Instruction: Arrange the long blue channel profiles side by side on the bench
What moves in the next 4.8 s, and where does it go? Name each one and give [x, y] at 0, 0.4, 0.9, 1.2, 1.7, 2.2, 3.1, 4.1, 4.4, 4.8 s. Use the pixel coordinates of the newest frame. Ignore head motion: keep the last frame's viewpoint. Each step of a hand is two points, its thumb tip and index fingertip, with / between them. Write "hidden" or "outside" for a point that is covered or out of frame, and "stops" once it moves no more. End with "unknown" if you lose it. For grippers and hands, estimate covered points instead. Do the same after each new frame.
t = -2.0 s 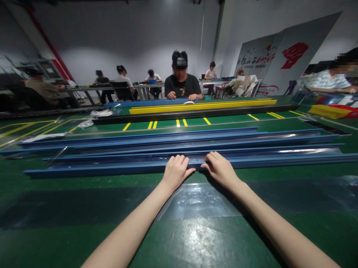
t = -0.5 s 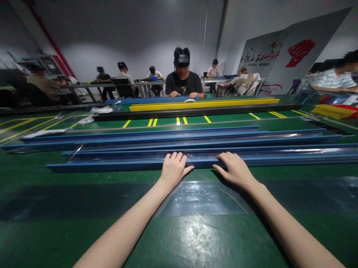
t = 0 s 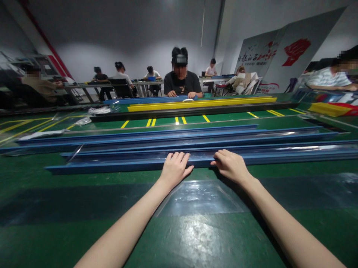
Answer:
long blue channel profile: [210, 159] [217, 158] stops
left hand: [193, 166]/[188, 156] [192, 166]/[185, 157] [192, 166]/[184, 162] stops
right hand: [212, 161]/[216, 162] [220, 160]/[223, 161] [210, 162]/[207, 158] [210, 163]/[207, 158] [209, 163]/[208, 158] stops

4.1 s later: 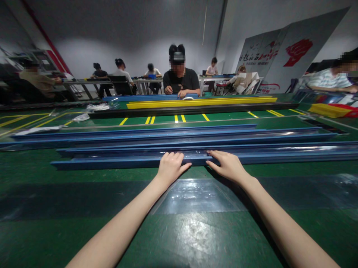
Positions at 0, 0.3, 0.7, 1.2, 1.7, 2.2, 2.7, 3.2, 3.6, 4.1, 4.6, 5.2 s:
long blue channel profile: [218, 156] [217, 157] [218, 156] [218, 157] [218, 156] [218, 156] [217, 156] [218, 157] [228, 156] [241, 156] [240, 155] [251, 156]
left hand: [191, 164]/[182, 161] [191, 164]/[182, 160] [191, 164]/[182, 158] [191, 164]/[182, 158] [191, 164]/[182, 158] [190, 164]/[182, 159] [191, 164]/[182, 160] [191, 164]/[183, 160] [191, 164]/[188, 156] [189, 164]/[182, 159] [189, 163]/[181, 159] [189, 163]/[184, 154]
right hand: [208, 161]/[206, 154] [208, 161]/[207, 155] [208, 162]/[206, 154] [208, 161]/[206, 154] [208, 162]/[207, 154] [208, 161]/[208, 159] [205, 162]/[205, 159] [202, 159]/[203, 161] [210, 159]/[211, 161] [221, 159]/[221, 161] [201, 159]/[204, 159] [215, 157]/[217, 159]

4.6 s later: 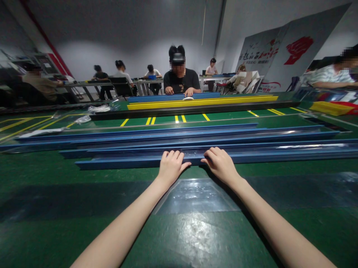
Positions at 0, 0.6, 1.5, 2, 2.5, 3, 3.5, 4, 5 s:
long blue channel profile: [241, 155] [252, 155] stops
right hand: [201, 159]/[205, 159] [215, 157]/[218, 159] [208, 160]/[206, 157] [208, 160]/[205, 156] [208, 160]/[204, 155] [209, 162]/[204, 154] [208, 162]/[204, 154] [208, 162]/[205, 153] [206, 159]/[205, 156]

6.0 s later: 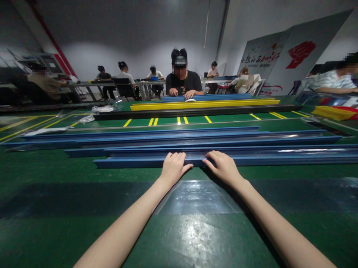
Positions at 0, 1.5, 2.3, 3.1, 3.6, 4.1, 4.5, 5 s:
long blue channel profile: [258, 157] [279, 158] [279, 159] [279, 159] [279, 159] [281, 159] [288, 161] [291, 161]
left hand: [193, 166]/[184, 161] [193, 164]/[186, 160] [193, 164]/[186, 160] [192, 164]/[184, 161] [193, 164]/[185, 160] [192, 163]/[185, 159] [184, 156]/[180, 159] [175, 151]/[176, 159]
right hand: [203, 160]/[206, 160] [224, 160]/[225, 160] [205, 163]/[204, 156] [205, 163]/[205, 156] [205, 163]/[205, 156] [205, 163]/[205, 156] [205, 163]/[205, 157] [208, 162]/[206, 161]

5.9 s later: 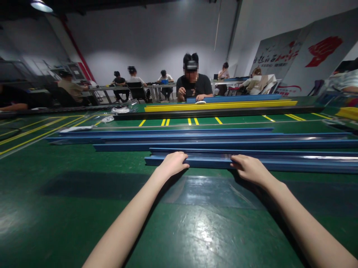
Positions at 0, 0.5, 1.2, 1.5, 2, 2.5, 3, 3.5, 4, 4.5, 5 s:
long blue channel profile: [314, 164] [313, 163] [297, 161] [294, 161] [292, 161] [283, 161] [278, 160] [279, 160] [282, 160] [302, 160] [315, 162]
left hand: [188, 165]/[187, 162] [179, 165]/[181, 159] [170, 164]/[171, 156] [165, 165]/[165, 156] [160, 164]/[159, 156] [159, 165]/[157, 159] [158, 165]/[155, 158] [158, 164]/[155, 161] [167, 161]/[166, 159] [189, 164]/[187, 161] [212, 167]/[207, 162]
right hand: [233, 163]/[231, 164] [214, 163]/[213, 161] [196, 163]/[195, 161] [196, 164]/[195, 161] [196, 164]/[196, 160] [188, 163]/[190, 162] [178, 162]/[180, 162] [178, 163]/[179, 161] [179, 160]/[184, 162] [211, 163]/[213, 163] [226, 163]/[227, 163]

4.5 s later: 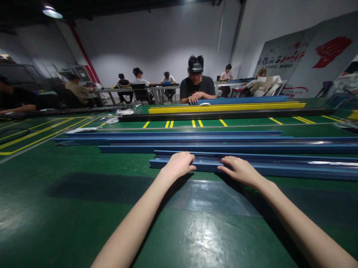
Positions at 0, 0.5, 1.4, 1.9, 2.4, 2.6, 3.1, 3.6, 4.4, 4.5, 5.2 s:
long blue channel profile: [320, 168] [334, 170] [321, 168] [297, 166] [280, 166] [281, 166] [268, 165] [270, 164] [257, 155] [257, 155] [249, 148]
left hand: [195, 169]/[192, 165] [219, 172]/[214, 166] [217, 166]/[214, 162] [189, 164]/[184, 162] [213, 167]/[208, 163] [210, 165]/[207, 163] [189, 163]/[188, 161] [184, 150]/[180, 149] [178, 146]/[176, 149] [178, 146]/[176, 149] [174, 140]/[173, 143]
right hand: [218, 167]/[219, 168] [233, 168]/[234, 168] [235, 167]/[237, 168] [247, 163]/[249, 166] [225, 164]/[226, 165] [227, 166]/[227, 166] [242, 164]/[241, 165] [233, 158]/[234, 156] [231, 148]/[233, 149] [229, 147]/[233, 149] [223, 142]/[225, 142]

